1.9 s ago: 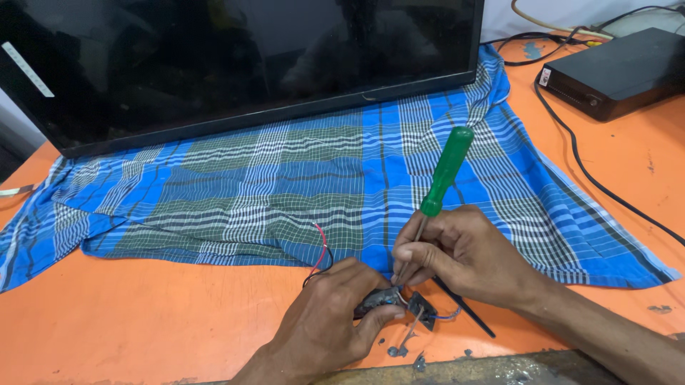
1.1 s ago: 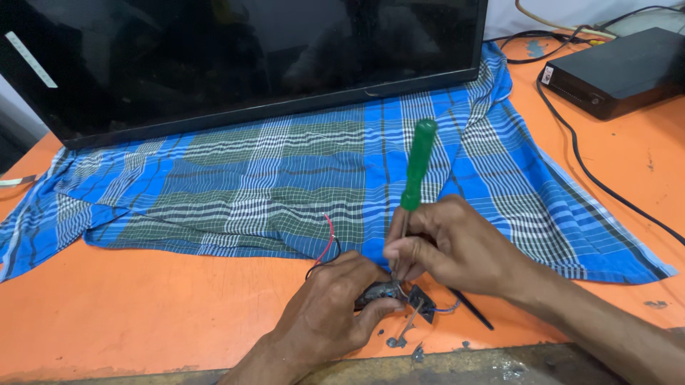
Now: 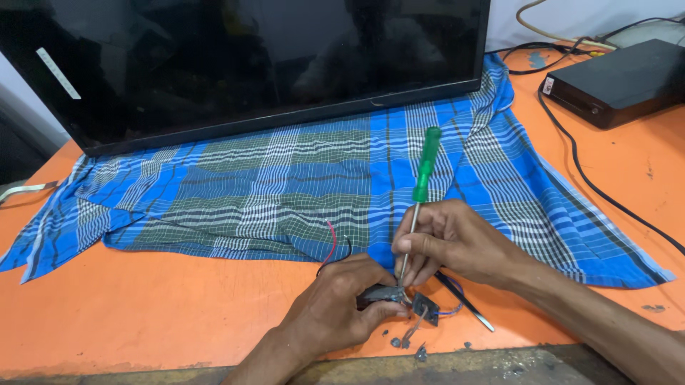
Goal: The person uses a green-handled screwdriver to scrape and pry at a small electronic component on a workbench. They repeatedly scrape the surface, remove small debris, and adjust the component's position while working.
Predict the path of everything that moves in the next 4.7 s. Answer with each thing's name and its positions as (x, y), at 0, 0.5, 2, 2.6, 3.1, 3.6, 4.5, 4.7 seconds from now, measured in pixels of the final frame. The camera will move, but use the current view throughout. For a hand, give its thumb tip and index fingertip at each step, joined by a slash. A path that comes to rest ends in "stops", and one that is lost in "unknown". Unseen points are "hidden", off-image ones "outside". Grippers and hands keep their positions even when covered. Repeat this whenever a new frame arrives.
green-handled screwdriver: (420, 199) (452, 214) (374, 231) (447, 202) (445, 209) (441, 225) (473, 252) (488, 324)
small dark electronic component with wires: (384, 295) (383, 290) (381, 291) (384, 289) (382, 289) (379, 289) (380, 284) (383, 281)
left hand: (407, 315)/(397, 294) (410, 316)/(395, 293) (409, 317)/(402, 289) (409, 317)/(395, 290) (408, 306)/(393, 288) (409, 316)/(395, 290) (409, 305)/(395, 281) (403, 296)/(389, 275)
right hand: (400, 238)/(398, 249) (417, 259)/(412, 266) (386, 277)/(392, 276) (419, 242)/(415, 250) (415, 250)/(408, 253) (413, 270)/(409, 274) (420, 280)/(417, 279) (421, 302)/(431, 293)

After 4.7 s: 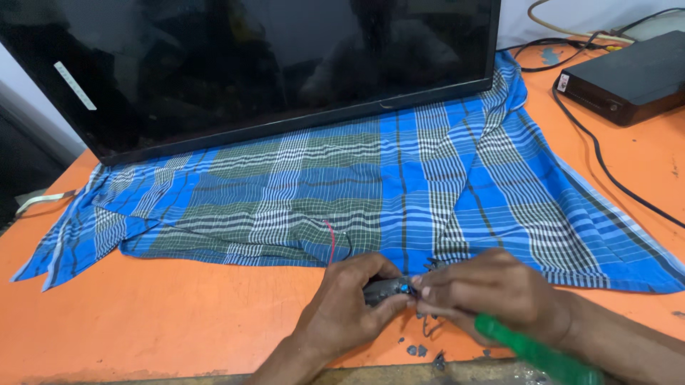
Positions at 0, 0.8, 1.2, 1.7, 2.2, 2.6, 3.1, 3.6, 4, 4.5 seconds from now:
green-handled screwdriver: (498, 333) (492, 334) (467, 354) (503, 227) (478, 226) (459, 306) (453, 277) (468, 260) (512, 236) (486, 212)
black tweezers: (478, 314) (478, 314) (478, 314) (478, 314) (478, 314) (478, 314) (467, 254) (480, 257) (493, 260) (493, 260)
left hand: (409, 304)/(395, 282) (409, 313)/(393, 287) (403, 309)/(396, 277) (412, 314)/(401, 280) (409, 313)/(397, 280) (401, 295)/(392, 272) (402, 301)/(398, 272) (404, 299)/(402, 274) (408, 320)/(407, 273) (404, 312)/(390, 268)
right hand: (428, 310)/(438, 301) (436, 317)/(426, 296) (427, 324)/(419, 298) (444, 250)/(439, 250) (430, 264)/(427, 267) (428, 273)/(413, 263) (433, 268)/(463, 255) (434, 230)/(419, 205) (451, 222)/(434, 203) (465, 227)/(467, 201)

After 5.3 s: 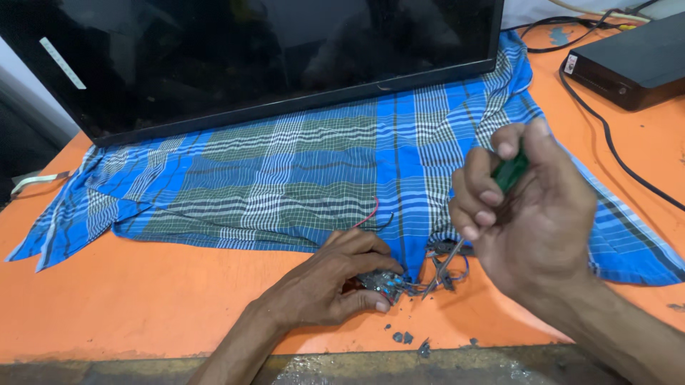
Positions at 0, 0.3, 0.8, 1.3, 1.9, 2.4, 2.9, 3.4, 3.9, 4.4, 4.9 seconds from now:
green-handled screwdriver: (482, 214) (471, 226) (462, 225) (454, 241) (446, 276) (401, 229) (382, 231) (393, 228) (417, 226) (419, 258) (326, 240)
left hand: (390, 319)/(397, 276) (389, 320)/(396, 278) (391, 328)/(400, 276) (390, 326)/(397, 277) (390, 326)/(397, 280) (390, 328)/(396, 279) (388, 320)/(389, 276) (390, 326)/(395, 275) (394, 325)/(400, 274) (392, 327)/(398, 277) (393, 298)/(398, 287)
right hand: (545, 129)/(510, 164) (524, 134)/(511, 189) (492, 177)/(456, 212) (515, 163)/(478, 208) (477, 270)/(454, 298) (401, 148)/(398, 196) (354, 149)/(366, 196) (364, 126)/(377, 170) (420, 128)/(419, 181) (426, 191)/(431, 237) (295, 239)/(328, 264)

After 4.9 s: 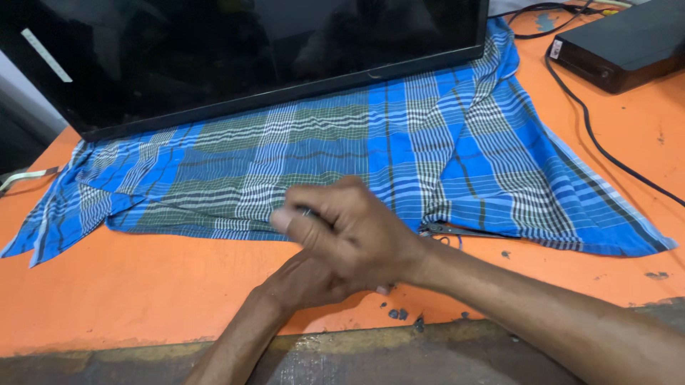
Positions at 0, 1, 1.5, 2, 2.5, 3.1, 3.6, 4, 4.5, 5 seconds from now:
green-handled screwdriver: (317, 222) (416, 205) (400, 230) (422, 203) (419, 209) (392, 200) (418, 176) (414, 195) (421, 205) (425, 210)
left hand: (384, 279)/(389, 270) (382, 302)/(388, 259) (379, 301)/(387, 260) (376, 307)/(386, 262) (375, 304)/(385, 261) (370, 301)/(391, 260) (372, 303)/(390, 255) (375, 305)/(387, 259) stops
right hand: (285, 221)/(319, 247) (433, 106)/(424, 152) (387, 135)/(389, 165) (452, 95)/(439, 141) (451, 106)/(438, 148) (390, 105)/(388, 142) (423, 84)/(424, 118) (428, 96)/(425, 135) (448, 106)/(437, 150) (459, 115)/(445, 156)

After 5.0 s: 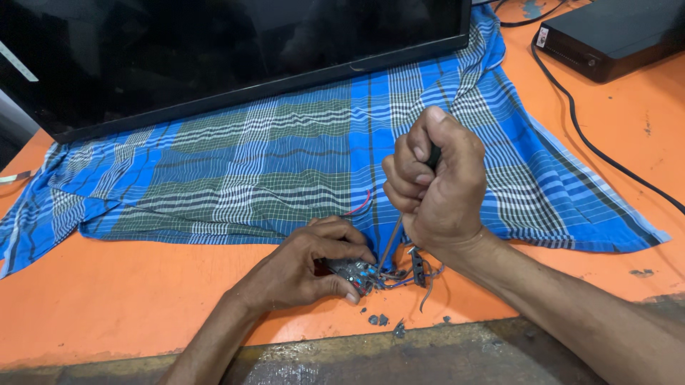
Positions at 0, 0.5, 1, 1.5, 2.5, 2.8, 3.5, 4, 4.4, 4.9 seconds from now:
green-handled screwdriver: (407, 212) (402, 198) (395, 215) (385, 229) (356, 225) (337, 230) (361, 216) (385, 229) (374, 231) (366, 206)
left hand: (356, 309)/(370, 263) (354, 307)/(372, 265) (357, 308)/(373, 261) (358, 310)/(375, 265) (358, 296)/(368, 235) (357, 305)/(370, 263) (357, 304)/(372, 258) (359, 313)/(373, 263) (360, 309)/(380, 258) (357, 307)/(374, 265)
right hand: (439, 110)/(427, 154) (417, 115)/(415, 142) (420, 107)/(410, 155) (399, 138)/(396, 197) (330, 187)/(350, 224) (285, 160)/(314, 198) (330, 123)/(342, 176) (406, 120)/(404, 186) (364, 163)/(376, 219) (335, 181)/(355, 222)

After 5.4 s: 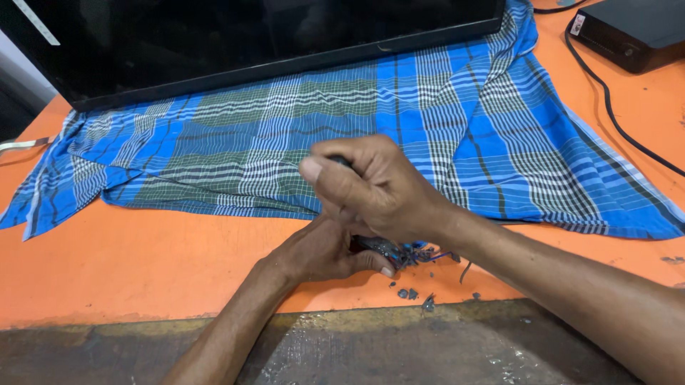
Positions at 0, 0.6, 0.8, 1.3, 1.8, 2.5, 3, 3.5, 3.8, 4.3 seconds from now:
green-handled screwdriver: (353, 187) (433, 197) (436, 205) (483, 194) (472, 188) (466, 196) (460, 299) (481, 186) (455, 199) (442, 194)
left hand: (390, 279)/(385, 238) (387, 284)/(401, 241) (388, 286)/(400, 241) (392, 282)/(405, 240) stops
right hand: (312, 166)/(349, 202) (453, 87)/(449, 150) (465, 106)/(458, 164) (559, 96)/(518, 159) (551, 82)/(512, 138) (526, 104)/(497, 153) (441, 298)/(436, 298) (558, 109)/(514, 151) (517, 118)/(483, 165) (445, 140)/(436, 177)

